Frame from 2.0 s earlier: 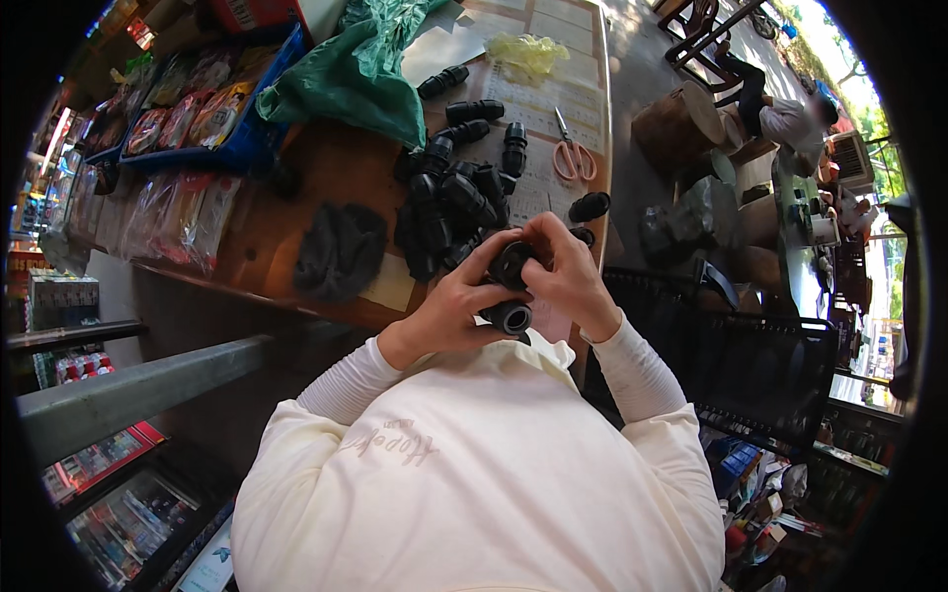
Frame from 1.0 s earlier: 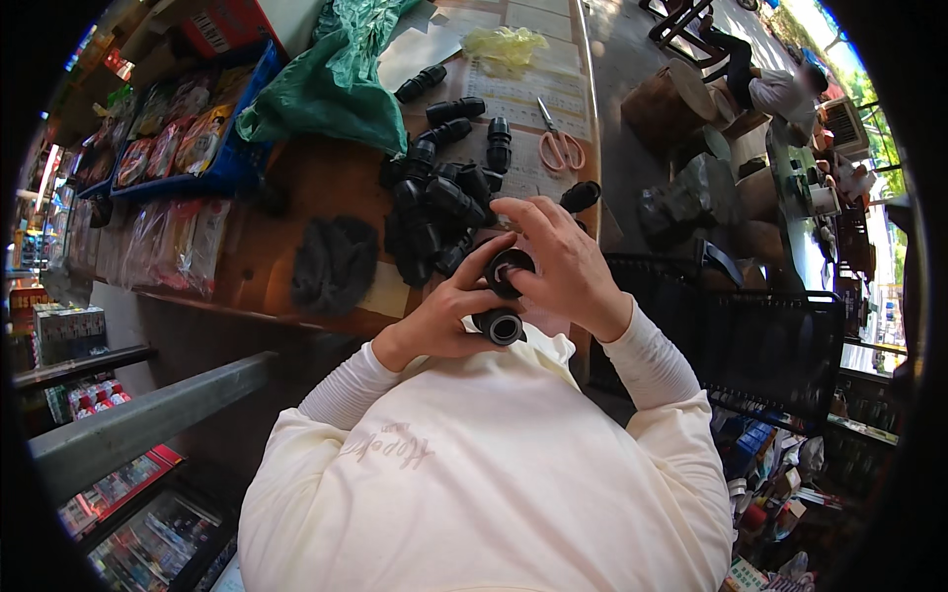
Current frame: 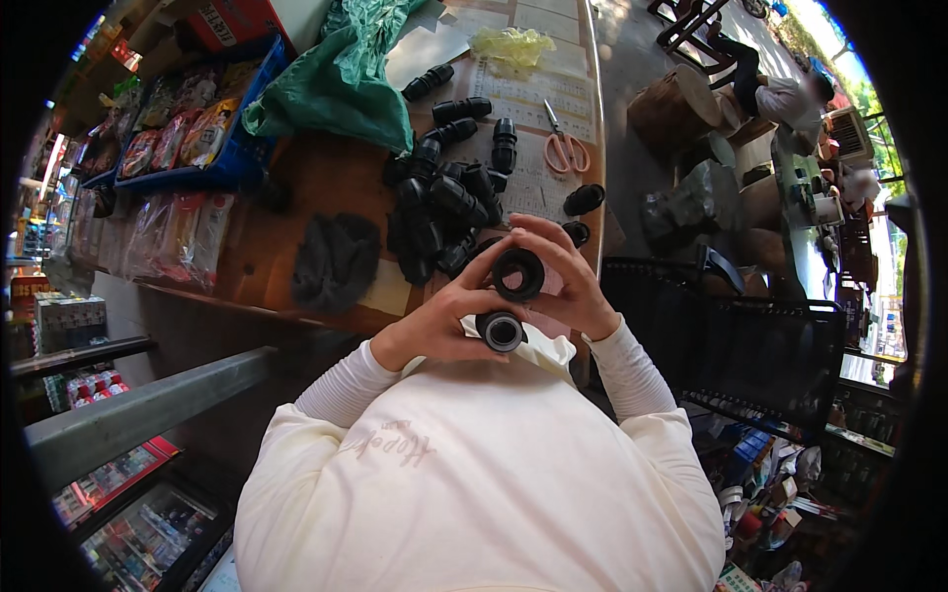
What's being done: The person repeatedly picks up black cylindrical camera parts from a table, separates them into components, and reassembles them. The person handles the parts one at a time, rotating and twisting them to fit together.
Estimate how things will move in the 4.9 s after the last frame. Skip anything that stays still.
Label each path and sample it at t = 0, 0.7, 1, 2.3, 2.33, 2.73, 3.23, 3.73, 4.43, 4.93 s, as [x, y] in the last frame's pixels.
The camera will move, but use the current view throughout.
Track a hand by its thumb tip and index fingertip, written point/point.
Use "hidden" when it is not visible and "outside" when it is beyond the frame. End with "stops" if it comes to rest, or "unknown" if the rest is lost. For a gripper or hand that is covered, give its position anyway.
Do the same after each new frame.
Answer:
black plastic pipe coupling: [499, 329] [490, 290] [490, 294] [495, 305] [495, 305] [501, 298] [503, 296] [507, 304] stops
black threaded cap: [518, 274] [534, 278] [519, 287] [534, 278] [534, 278] [537, 271] [537, 273] [541, 285] [538, 292] [536, 294]
left hand: [505, 354]/[522, 322] [501, 316]/[509, 263] [502, 314]/[508, 268] [514, 280]/[519, 301] [513, 279]/[519, 301] [513, 281]/[523, 291] [512, 290]/[525, 294] [513, 298]/[530, 296] [512, 303]/[535, 281] [514, 306]/[535, 278]
right hand: [513, 300]/[515, 231] [536, 297]/[527, 255] [526, 310]/[510, 272] [542, 280]/[518, 257] [541, 280]/[518, 258] [541, 257]/[528, 256] [554, 269]/[547, 258] [565, 264]/[557, 251] [557, 261]/[550, 256] [555, 273]/[550, 262]

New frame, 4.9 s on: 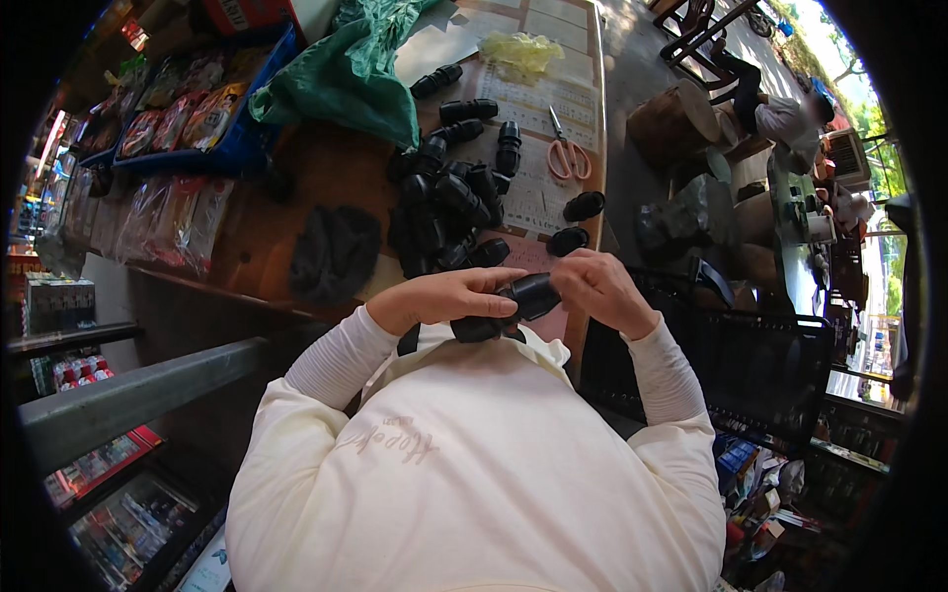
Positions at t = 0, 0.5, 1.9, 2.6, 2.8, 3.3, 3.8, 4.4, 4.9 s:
black plastic pipe coupling: [505, 308] [503, 307] [503, 270] [498, 271] [498, 274] [501, 275] [503, 272] stops
black threaded cap: [538, 295] [535, 292] [476, 272] [474, 276] [476, 279] [477, 278] [480, 277] hidden hidden
left hand: [517, 305]/[536, 279] [518, 305]/[536, 278] [489, 303]/[498, 243] [498, 298]/[491, 258] [504, 299]/[493, 257] [502, 297]/[494, 257] [508, 299]/[499, 254] stops
right hand: [558, 276]/[552, 265] [553, 285]/[542, 260] [546, 255]/[523, 243] [529, 266]/[533, 240] [533, 271]/[533, 240] [533, 271]/[536, 230] [538, 270]/[535, 235] [532, 270]/[529, 233] [529, 275]/[523, 234]

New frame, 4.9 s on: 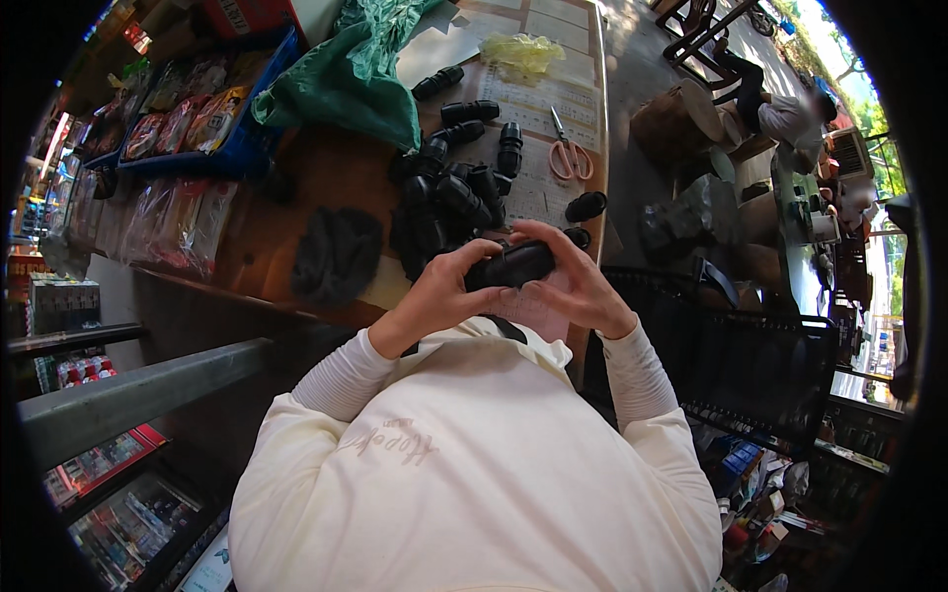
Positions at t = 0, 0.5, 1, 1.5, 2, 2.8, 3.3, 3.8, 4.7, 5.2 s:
black plastic pipe coupling: [504, 268] [499, 281] [492, 290] [495, 300] [478, 296] [492, 289] [503, 282] [507, 289] stops
black threaded cap: [530, 262] [530, 274] [542, 270] [527, 280] [534, 280] [524, 289] [530, 280] [530, 288] stops
left hand: [507, 298]/[503, 256] [504, 293]/[507, 275] [493, 288]/[511, 269] [496, 304]/[521, 281] [477, 322]/[492, 280] [499, 311]/[505, 273] [503, 310]/[511, 270] [504, 317]/[515, 277] stops
right hand: [528, 275]/[522, 235] [526, 280]/[517, 252] [556, 292]/[556, 251] [549, 297]/[541, 254] [558, 292]/[541, 253] [526, 304]/[510, 275] [534, 292]/[540, 271] [544, 293]/[551, 276] [556, 286]/[555, 273] [557, 287]/[554, 260]

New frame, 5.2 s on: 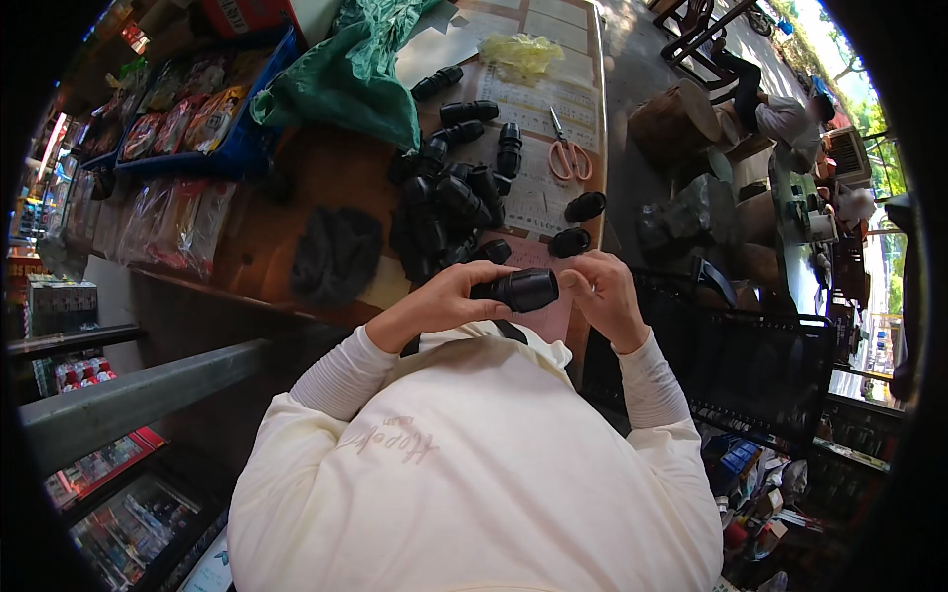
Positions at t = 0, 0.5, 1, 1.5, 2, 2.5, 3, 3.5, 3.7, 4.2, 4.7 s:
black plastic pipe coupling: [510, 290] [513, 296] [510, 289] [523, 265] [568, 182] [561, 188] stops
black threaded cap: [533, 289] [535, 294] [530, 288] [537, 263] hidden hidden hidden hidden hidden hidden hidden
black plastic pipe coupling: [510, 151] [510, 151] [510, 151] [510, 151] [508, 147] [519, 147] [511, 199] [496, 255] stops
left hand: [506, 314]/[522, 277] [507, 315]/[522, 283] [507, 311]/[522, 282] [511, 284]/[521, 240] [514, 149]/[494, 126] [530, 157]/[516, 153] [505, 220]/[497, 196] [484, 265]/[486, 245] [489, 276]/[485, 250] stops
right hand: [557, 287]/[554, 260] [553, 290]/[557, 275] [548, 296]/[551, 263] [543, 256]/[546, 250] [566, 188]/[579, 171] [558, 196]/[569, 173] [519, 194]/[519, 184] [525, 239]/[518, 218] [522, 244]/[515, 227] [528, 251]/[521, 225] [525, 245]/[520, 219]

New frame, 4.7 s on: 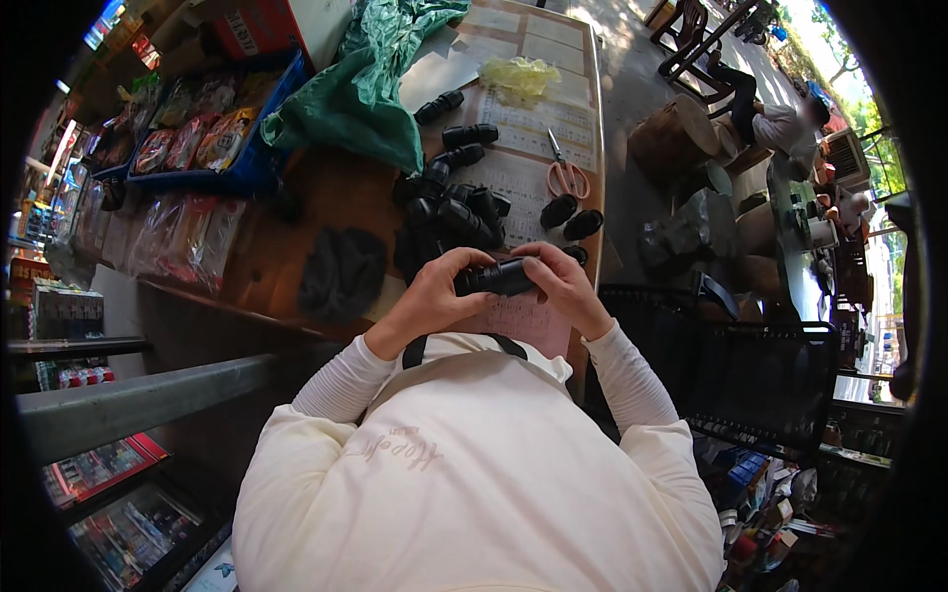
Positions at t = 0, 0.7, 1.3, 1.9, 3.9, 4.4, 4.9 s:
black plastic pipe coupling: [498, 277] [496, 274] [499, 282] [497, 285] [500, 291] [511, 303] [509, 291]
left hand: [489, 296]/[488, 262] [490, 296]/[489, 267] [495, 302]/[490, 266] [492, 297]/[490, 278] [493, 310]/[500, 278] [487, 308]/[505, 294] [497, 309]/[509, 282]
right hand: [523, 262]/[518, 238] [525, 253]/[513, 246] [514, 271]/[509, 251] [513, 277]/[505, 263] [520, 293]/[523, 269] [535, 311]/[510, 285] [525, 306]/[530, 265]

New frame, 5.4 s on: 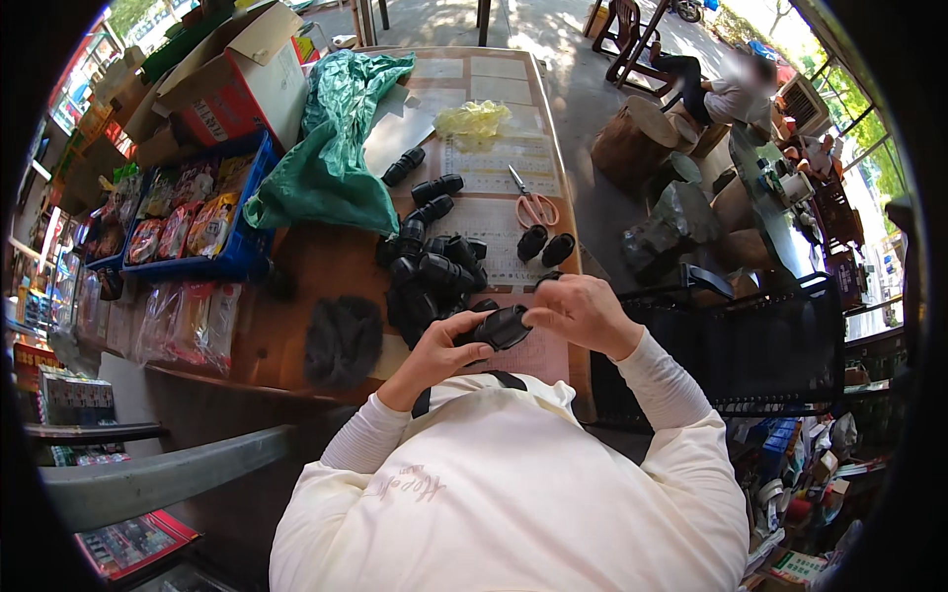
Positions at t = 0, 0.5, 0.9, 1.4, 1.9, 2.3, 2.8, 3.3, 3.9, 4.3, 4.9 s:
black plastic pipe coupling: [495, 330] [496, 332] [495, 332] [496, 333] [495, 331] [494, 330] [495, 318] [475, 306] [484, 320] stops
left hand: [493, 351]/[498, 319] [495, 353]/[499, 320] [495, 353]/[501, 318] [496, 356]/[502, 317] [494, 357]/[503, 317] [493, 357]/[499, 308] [494, 345]/[490, 291] [470, 321]/[454, 282] [488, 336]/[473, 307] stops
right hand: [525, 323]/[532, 301] [523, 321]/[521, 296] [523, 334]/[519, 305] [519, 324]/[519, 304] [519, 327]/[522, 307] [516, 322]/[520, 300] [506, 316]/[510, 289] [521, 291]/[506, 291] [501, 306]/[502, 296] [504, 317]/[500, 291] [506, 307]/[503, 291]

